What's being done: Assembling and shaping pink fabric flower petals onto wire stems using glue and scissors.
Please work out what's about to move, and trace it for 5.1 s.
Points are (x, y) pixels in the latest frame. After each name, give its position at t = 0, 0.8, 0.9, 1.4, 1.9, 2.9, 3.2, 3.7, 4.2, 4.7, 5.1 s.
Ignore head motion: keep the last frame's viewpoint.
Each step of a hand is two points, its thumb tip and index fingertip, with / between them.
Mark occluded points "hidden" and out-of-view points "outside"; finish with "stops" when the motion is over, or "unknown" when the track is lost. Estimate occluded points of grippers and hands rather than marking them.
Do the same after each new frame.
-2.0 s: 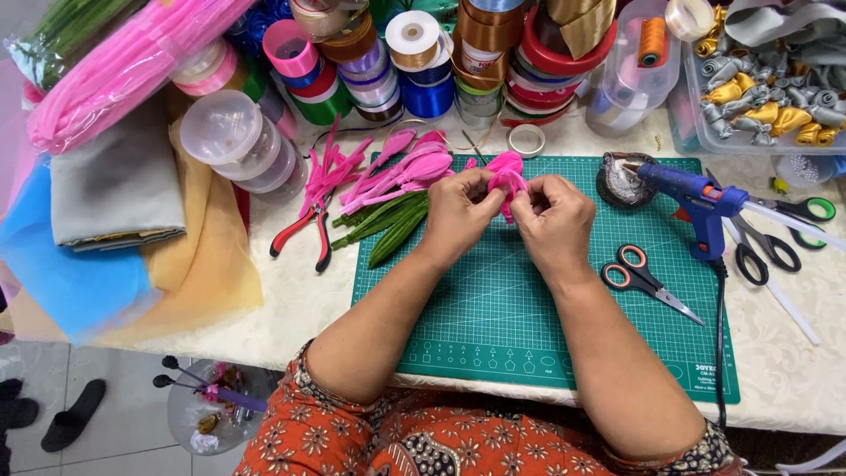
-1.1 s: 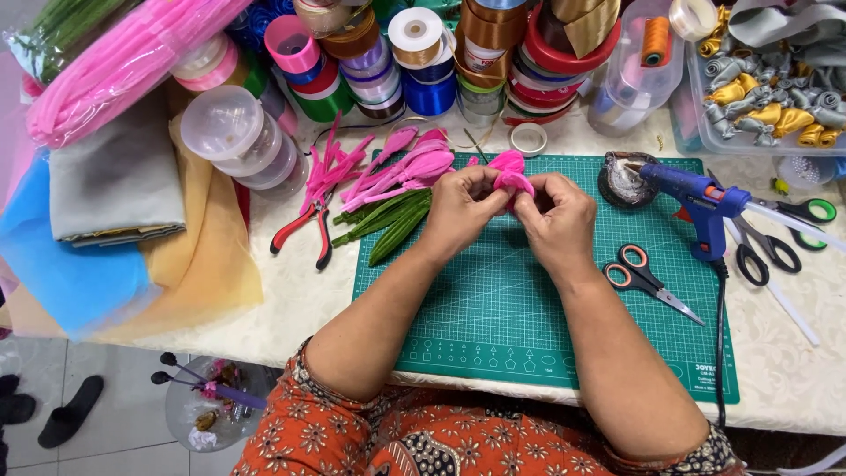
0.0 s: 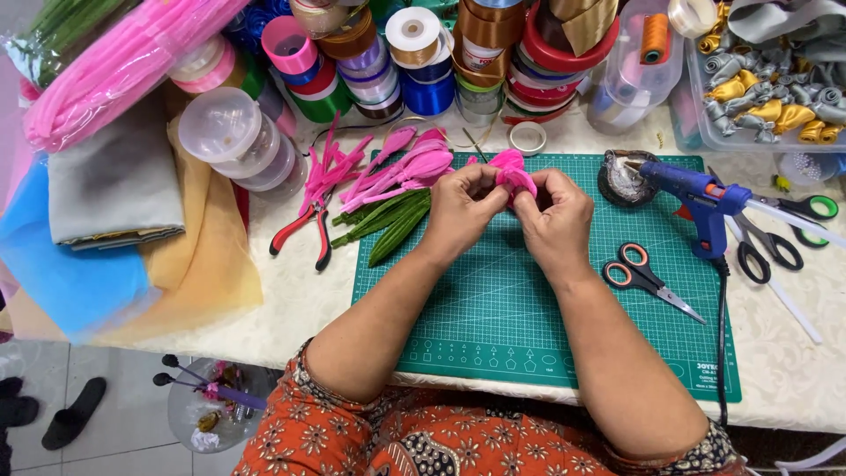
pink fabric petal: hidden hidden hidden hidden hidden hidden hidden hidden hidden (468, 152) (483, 160)
pink fabric petal: (516, 181) (516, 177) (518, 179) (520, 179) (514, 175) (529, 186) (530, 191) (531, 188) (526, 189) (514, 188) (523, 182)
left hand: (507, 188)/(511, 183) (508, 182)/(506, 169) (515, 185)/(510, 172) (509, 183)/(506, 166) (523, 189)/(516, 173) (515, 203)/(514, 202) (518, 206)/(519, 206) (517, 200)/(517, 200) (511, 197)/(514, 200) (486, 166)/(477, 159) (490, 187)/(477, 165)
right hand: (522, 189)/(518, 188) (515, 191)/(509, 187) (517, 190)/(511, 187) (514, 189)/(510, 187) (514, 186)/(520, 191) (541, 165)/(546, 167) (541, 165)/(550, 169) (522, 176)/(533, 183) (516, 177)/(523, 184) (518, 207)/(526, 199) (538, 188)/(544, 184)

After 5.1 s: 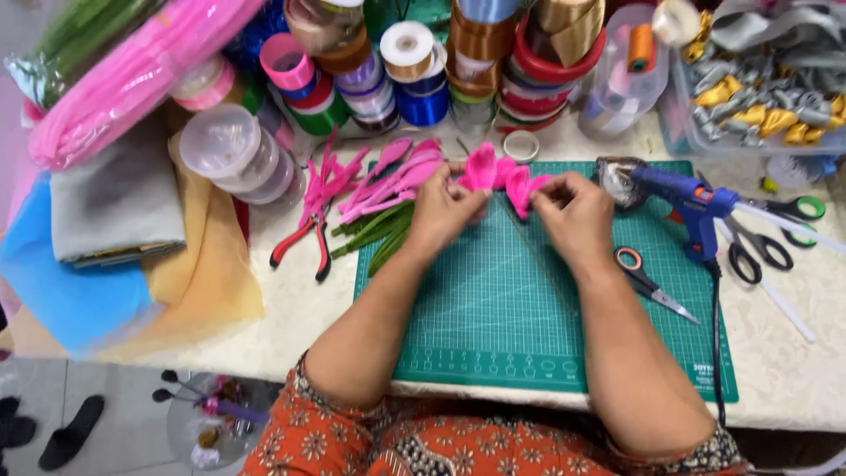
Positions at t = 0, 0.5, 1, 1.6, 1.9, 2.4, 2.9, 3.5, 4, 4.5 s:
pink fabric petal: (480, 168) (489, 197) (491, 205) (500, 198) (498, 201) (497, 195) (502, 203) (509, 205) (516, 210) (517, 204)
pink fabric petal: (520, 189) (517, 195) (527, 182) (507, 187) (503, 195) (504, 194) (507, 200) (517, 193) (523, 199) (528, 190)
left hand: (487, 194)/(474, 173) (499, 212)/(487, 183) (505, 205)/(502, 195) (499, 185)/(498, 179) (496, 181)/(496, 179) (496, 185)/(496, 182) (500, 190)/(502, 185) (507, 191)/(506, 182) (514, 193)/(514, 188) (513, 190)/(515, 191)
right hand: (534, 195)/(540, 190) (517, 211)/(534, 205) (525, 206)/(532, 211) (513, 189)/(512, 169) (510, 194)/(505, 177) (509, 198)/(509, 172) (518, 192)/(520, 165) (522, 192)/(527, 187) (530, 184)/(529, 175) (537, 183)/(542, 163)

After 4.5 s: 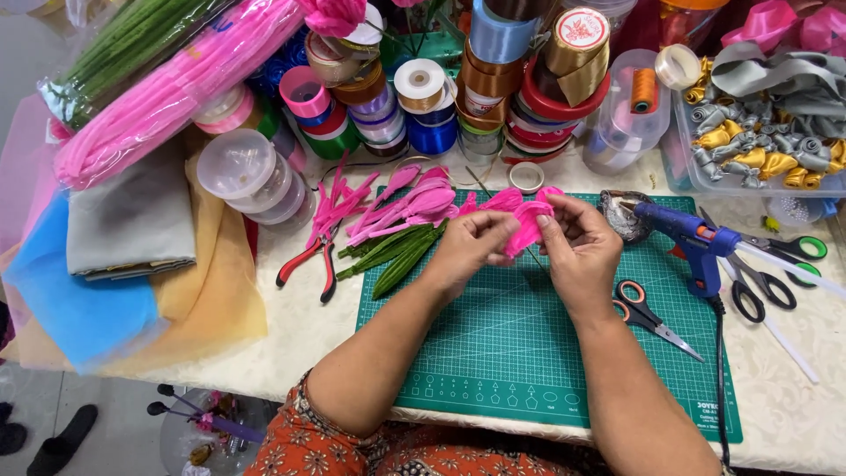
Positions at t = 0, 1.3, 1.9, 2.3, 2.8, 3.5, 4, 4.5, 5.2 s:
pink fabric petal: (521, 234) (507, 234) (505, 232) (506, 231) (506, 232) (502, 236) (497, 232) (504, 235) (503, 226)
left hand: (517, 221)/(519, 221) (515, 223)/(511, 234) (507, 217)/(505, 230) (508, 220)/(504, 231) (510, 223)/(506, 228) (489, 209)/(488, 196) (508, 225)/(509, 208) (506, 228)/(516, 209) (474, 203)/(480, 191)
right hand: (541, 215)/(545, 196) (536, 218)/(522, 209) (535, 217)/(533, 197) (536, 217)/(534, 209) (530, 220)/(534, 215) (543, 213)/(540, 198) (502, 236)/(507, 227) (514, 230)/(514, 231) (545, 230)/(549, 227)

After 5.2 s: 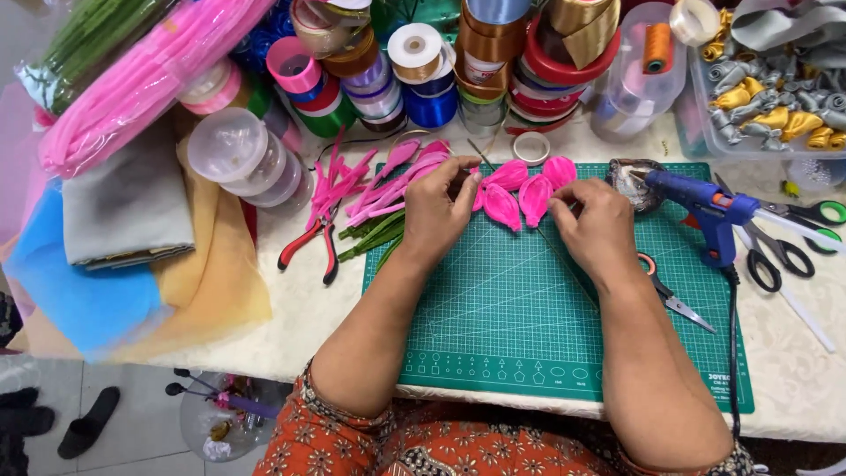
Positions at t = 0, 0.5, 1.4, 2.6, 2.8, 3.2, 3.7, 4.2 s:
pink fabric petal: (534, 200) (526, 193) (512, 194) (424, 151) (415, 153) (434, 158) (520, 268) (537, 273)
pink fabric petal: (560, 172) (560, 172) (560, 172) (560, 172) (560, 172) (557, 172) (563, 168) (584, 167)
left hand: (475, 177)/(482, 164) (477, 177)/(482, 167) (501, 182)/(496, 176) (424, 151)/(429, 157) (416, 150)/(430, 155) (448, 158)/(435, 150) (526, 274)/(525, 256) (469, 182)/(467, 176)
right hand: (551, 203)/(555, 199) (541, 217)/(542, 212) (518, 205)/(522, 200) (603, 169)/(597, 160) (591, 177)/(588, 169) (555, 187)/(567, 172) (568, 181)/(571, 167) (590, 162)/(589, 163)

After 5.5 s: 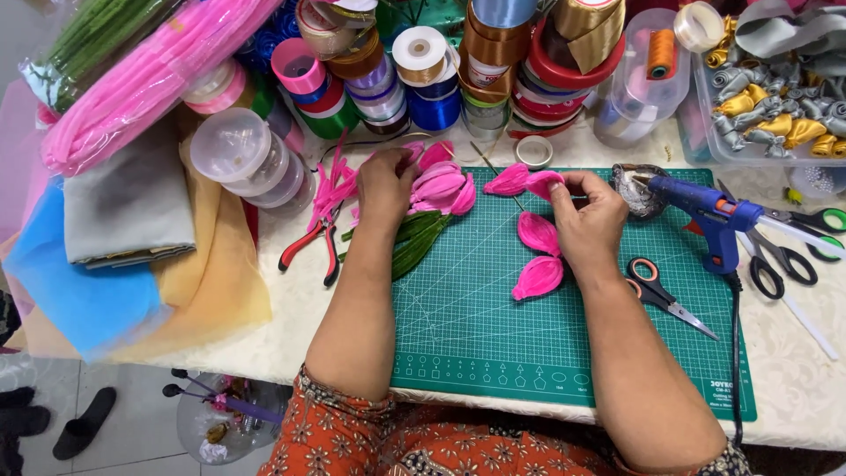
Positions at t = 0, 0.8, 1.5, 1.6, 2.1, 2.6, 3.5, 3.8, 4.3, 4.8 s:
pink petal with long stem: (435, 155) (421, 124) (527, 221) (527, 221) (527, 218) (517, 217) (477, 238) (441, 186) (404, 175) (425, 179)
bunch of light pink stemmed petals: (435, 188) (435, 188) (447, 189) (442, 191) (412, 163) (398, 171) stops
black scissors with orange-lined handles: (658, 296) (658, 296) (658, 296) (658, 296) (658, 296) (658, 296) (658, 296) (658, 296) (654, 294) (638, 304)
thin gold ribbon strand: hidden hidden (490, 200) (490, 200) (490, 200) (490, 200) (528, 194) (553, 202) (564, 218) (564, 218)
left hand: (416, 166)/(411, 155) (413, 154)/(417, 151) (457, 208)/(460, 188) (430, 209)/(436, 185) (414, 182)/(401, 157) (500, 229)/(497, 216) (452, 247)/(445, 253) (424, 221)/(427, 217) (446, 188)/(436, 187) (451, 176)/(456, 181)
right hand: (553, 183)/(549, 180) (558, 188)/(558, 180) (562, 191)/(563, 184) (564, 193)/(565, 183) (538, 214)/(531, 194) (528, 206)/(526, 195) (543, 188)/(538, 190) (572, 204)/(568, 169) (649, 315)/(676, 281) (661, 335)/(656, 307)

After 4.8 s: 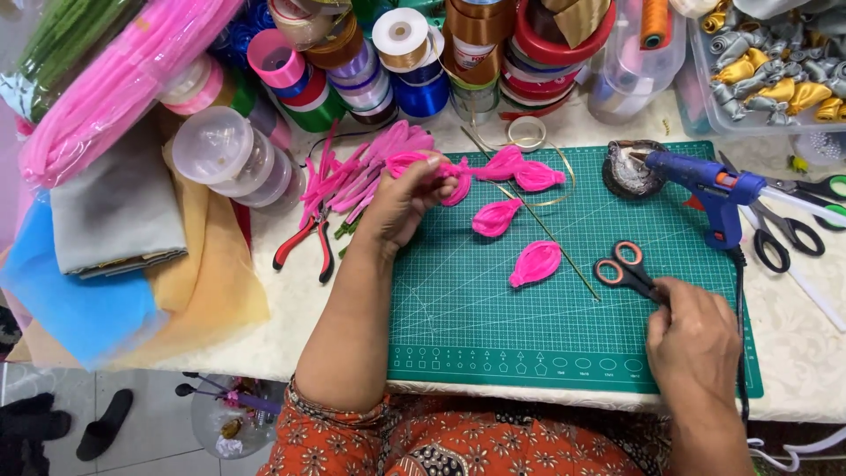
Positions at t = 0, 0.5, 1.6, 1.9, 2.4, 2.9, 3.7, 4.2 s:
pink petal with long stem: (416, 165) (426, 172) (479, 223) (496, 253) (510, 273) (508, 275) (493, 268) (491, 268)
black scissors with orange-lined handles: (641, 282) (618, 293) (568, 310) (552, 298) (558, 302) (561, 305) (549, 293) (546, 293)
left hand: (442, 161)/(448, 165) (451, 176)/(443, 160) (503, 206)/(491, 208) (524, 239)/(511, 233) (535, 256)/(521, 240) (535, 260)/(517, 235) (519, 255)/(508, 225) (520, 257)/(506, 228)
right hand: (665, 312)/(659, 284) (596, 309)/(606, 287) (555, 345)/(565, 320) (542, 332)/(552, 314) (538, 342)/(566, 329) (544, 331)/(577, 342) (534, 318)/(562, 329) (529, 315)/(554, 325)

